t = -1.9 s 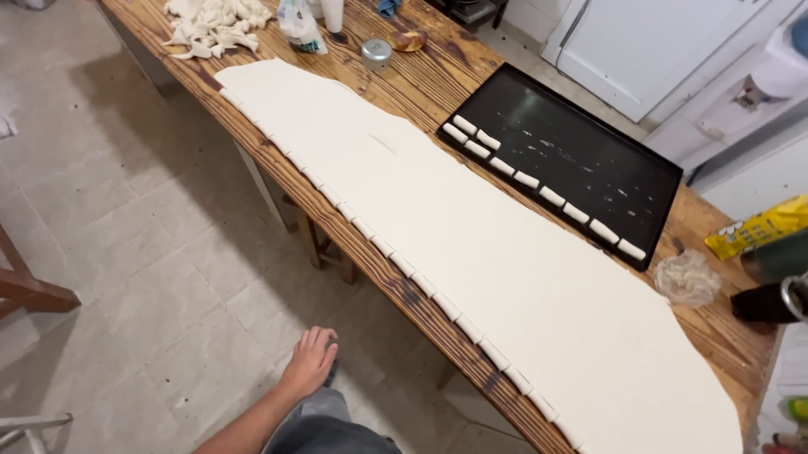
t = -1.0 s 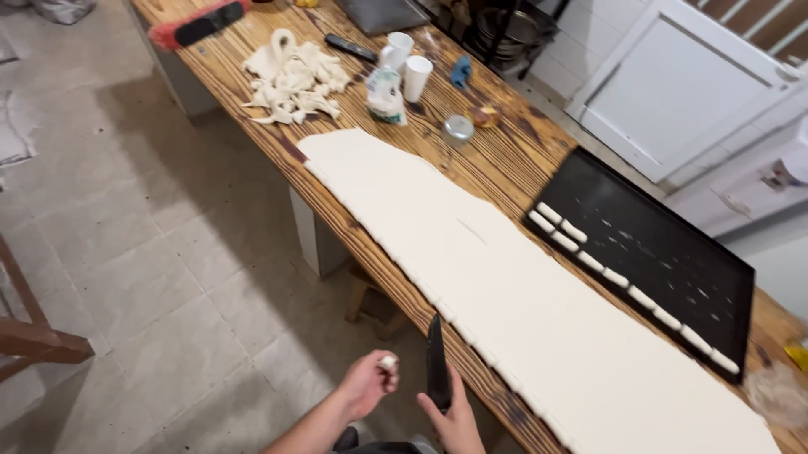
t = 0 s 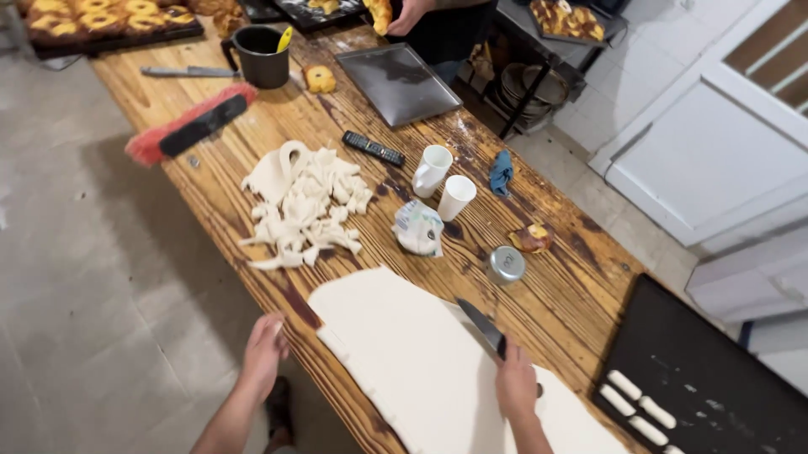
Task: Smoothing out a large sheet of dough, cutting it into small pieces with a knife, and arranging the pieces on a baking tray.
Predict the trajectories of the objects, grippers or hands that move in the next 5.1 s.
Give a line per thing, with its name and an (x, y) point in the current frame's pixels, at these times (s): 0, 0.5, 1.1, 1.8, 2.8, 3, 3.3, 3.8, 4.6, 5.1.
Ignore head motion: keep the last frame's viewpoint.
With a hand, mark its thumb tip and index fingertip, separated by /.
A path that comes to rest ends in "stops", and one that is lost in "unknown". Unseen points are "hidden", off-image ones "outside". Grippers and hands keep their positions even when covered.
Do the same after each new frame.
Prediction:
small dough roll: hidden (334, 337) (334, 337) hidden hidden (353, 322) (302, 328) (594, 364) (625, 381) (627, 373)
small dough roll: hidden (359, 372) (359, 372) (354, 361) (351, 384) (351, 388) (350, 398) (632, 418) (650, 393) (658, 396)
left hand: (278, 323)/(284, 319) (287, 210)/(294, 198) (296, 326)/(323, 307) (337, 347)/(355, 335) (314, 329)/(340, 316) (327, 328)/(352, 314) (304, 328)/(311, 325) (589, 370)/(605, 359) (616, 375)/(622, 378) outside
right hand: (502, 361)/(509, 332) (438, 370)/(462, 360) (308, 370)/(337, 346) (347, 361)/(362, 345) (329, 341)/(355, 322) (337, 343)/(360, 328) (355, 392)/(359, 388) (636, 429)/(644, 415) (655, 399)/(654, 391) outside

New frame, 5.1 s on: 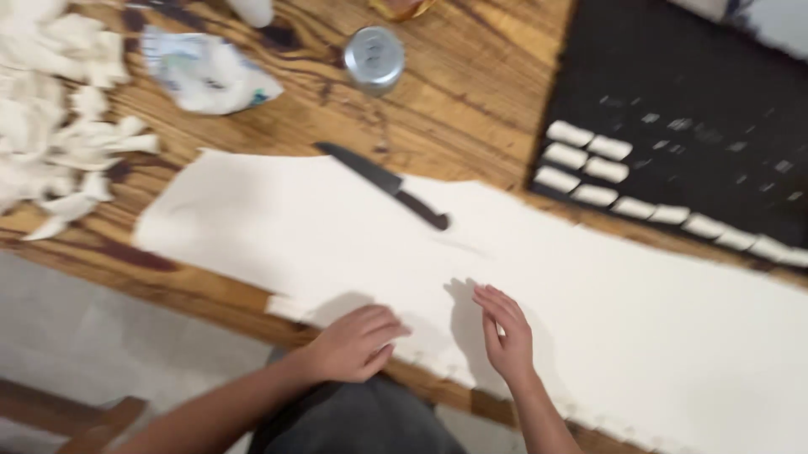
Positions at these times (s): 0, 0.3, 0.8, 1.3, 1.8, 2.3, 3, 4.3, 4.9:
small dough roll: (288, 308) (288, 308) (256, 316) (220, 325) (250, 294) (277, 265) (567, 115) hidden (570, 116)
small dough roll: (322, 321) (322, 321) (297, 312) (278, 343) (336, 335) (396, 325) (598, 127) hidden (606, 129)
small dough roll: hidden hidden hidden (360, 338) (360, 338) (360, 338) hidden (385, 350) hidden
small dough roll: hidden hidden hidden (378, 365) (378, 365) hidden hidden hidden (364, 385)
left hand: (394, 341)/(403, 329) (261, 367)/(277, 343) (267, 325)/(270, 314) (204, 334)/(212, 319) (216, 301)/(216, 267) (283, 275)/(294, 261) (561, 124)/(568, 115) (370, 364)/(382, 342) (290, 362)/(292, 348)
right hand: (488, 308)/(477, 292) (340, 369)/(344, 342) (296, 328)/(297, 313) (264, 355)/(264, 341) (262, 329)/(267, 295) (399, 332)/(388, 321) (604, 133)/(606, 123) (380, 373)/(394, 348) (350, 391)/(355, 379)

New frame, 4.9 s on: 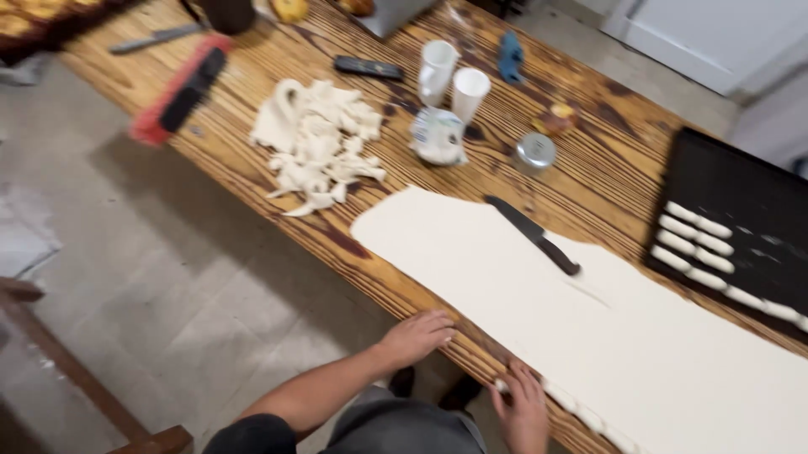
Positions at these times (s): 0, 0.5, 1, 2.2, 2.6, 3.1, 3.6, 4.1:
small dough roll: (501, 386) hidden hidden (730, 212) (721, 211) stops
small dough roll: (590, 417) (590, 417) (590, 417) (590, 417) (590, 417) (590, 417) (583, 407) (546, 412)
left hand: (446, 342)/(452, 329) (467, 296)/(468, 266) (459, 299)/(463, 272) (687, 203)/(699, 197) (674, 197)/(695, 198) (572, 391)/(592, 379) (573, 408)/(580, 401) (506, 397)/(522, 376)
right hand: (491, 385)/(500, 371) (483, 348)/(501, 318) (489, 348)/(504, 320) (728, 214)/(733, 208) (730, 216)/(730, 205) (628, 439)/(642, 415) (593, 421)/(596, 405) (548, 425)/(557, 399)

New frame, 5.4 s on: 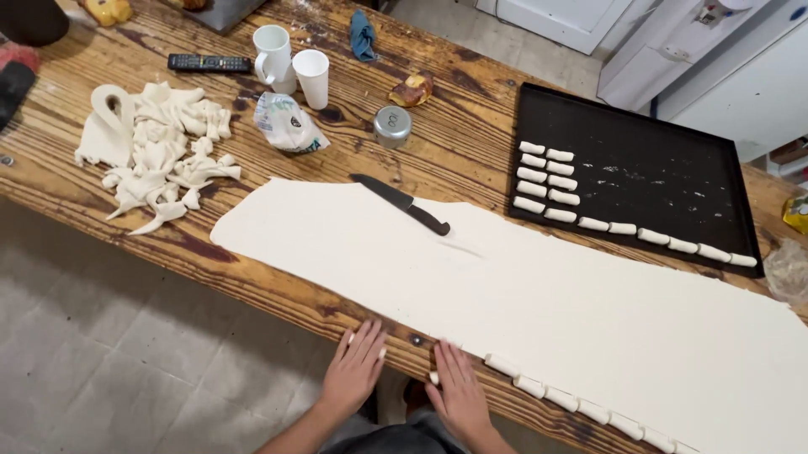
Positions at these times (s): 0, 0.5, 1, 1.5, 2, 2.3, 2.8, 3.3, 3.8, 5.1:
small dough roll: (381, 353) (444, 247) (541, 144) (531, 141) stops
small dough roll: (434, 377) (536, 298) (566, 149) (558, 147) stops
small dough roll: (501, 366) (501, 366) (501, 366) (501, 366) (517, 372) (527, 376) (490, 375) (449, 374) (434, 373) (546, 123)
small dough roll: (530, 386) (530, 386) (530, 386) (530, 386) (530, 386) (524, 392) (512, 403) (508, 403) (504, 406) (581, 135)
left hand: (385, 358)/(385, 332) (448, 256)/(451, 243) (534, 145)/(543, 140) (534, 160)/(537, 148) (516, 383)/(533, 362) (515, 377)/(527, 354) (453, 384)/(463, 352) (462, 396)/(459, 347) (463, 391)/(458, 348) (542, 127)/(550, 120)
right hand: (427, 383)/(435, 346) (543, 301)/(535, 292) (573, 147)/(571, 141) (567, 162)/(564, 151) (551, 419)/(566, 394) (525, 392)/(540, 365) (505, 411)/(515, 377) (493, 415)/(511, 375) (491, 410)/(509, 374) (582, 138)/(583, 130)

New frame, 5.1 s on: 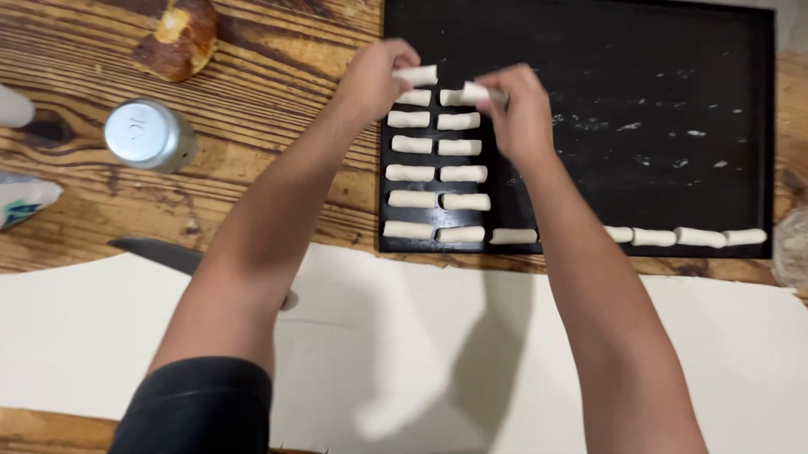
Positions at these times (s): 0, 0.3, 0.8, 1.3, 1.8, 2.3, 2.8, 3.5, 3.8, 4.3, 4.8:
small dough roll: (480, 93) (448, 72) (456, 72) stops
small dough roll: outside outside outside outside outside outside outside outside outside (344, 195) (415, 36)
small dough roll: hidden hidden hidden outside outside outside outside outside outside (499, 261) (450, 42)
left hand: (406, 89)/(419, 73) (388, 69)/(414, 65) (339, 288)/(347, 261) outside outside outside outside outside outside (339, 216)/(349, 201) (400, 42)/(413, 29)
right hand: (479, 104)/(478, 90) (451, 73)/(444, 65) (477, 336)/(483, 307) outside outside outside outside outside outside (497, 270)/(504, 242) (455, 44)/(447, 33)

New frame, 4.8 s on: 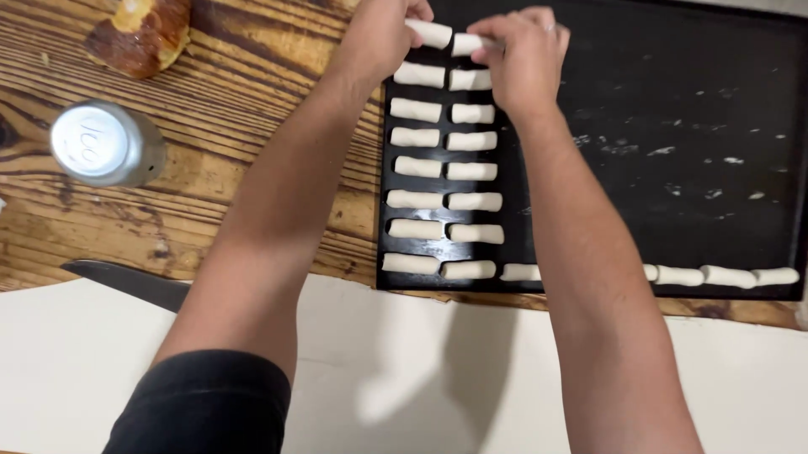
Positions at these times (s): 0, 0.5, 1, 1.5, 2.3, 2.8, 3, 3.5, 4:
left hand: (411, 41)/(426, 26) (400, 110)/(409, 62) outside outside outside outside outside outside outside
right hand: (476, 47)/(469, 33) (489, 149)/(479, 104) outside outside outside outside unknown

